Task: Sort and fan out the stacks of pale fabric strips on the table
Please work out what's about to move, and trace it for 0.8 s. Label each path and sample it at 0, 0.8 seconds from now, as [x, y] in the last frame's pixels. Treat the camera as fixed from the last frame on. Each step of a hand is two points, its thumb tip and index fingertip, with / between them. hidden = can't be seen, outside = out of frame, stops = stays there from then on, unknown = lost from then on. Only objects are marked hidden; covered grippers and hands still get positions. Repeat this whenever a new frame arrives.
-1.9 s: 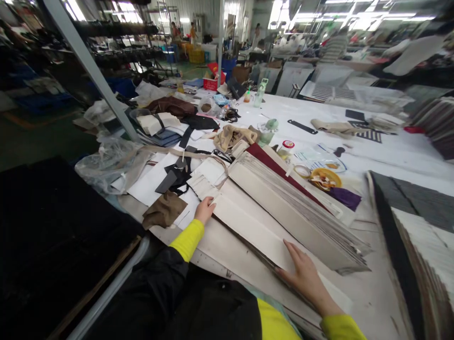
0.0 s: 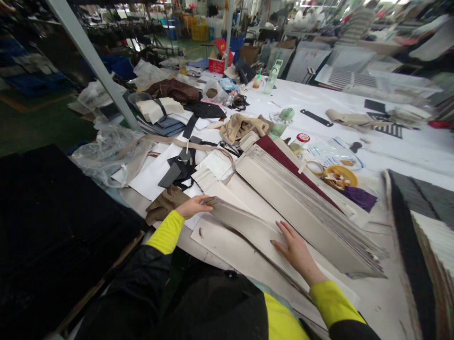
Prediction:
left hand: [212, 210]/[215, 201] [212, 190]/[211, 187]

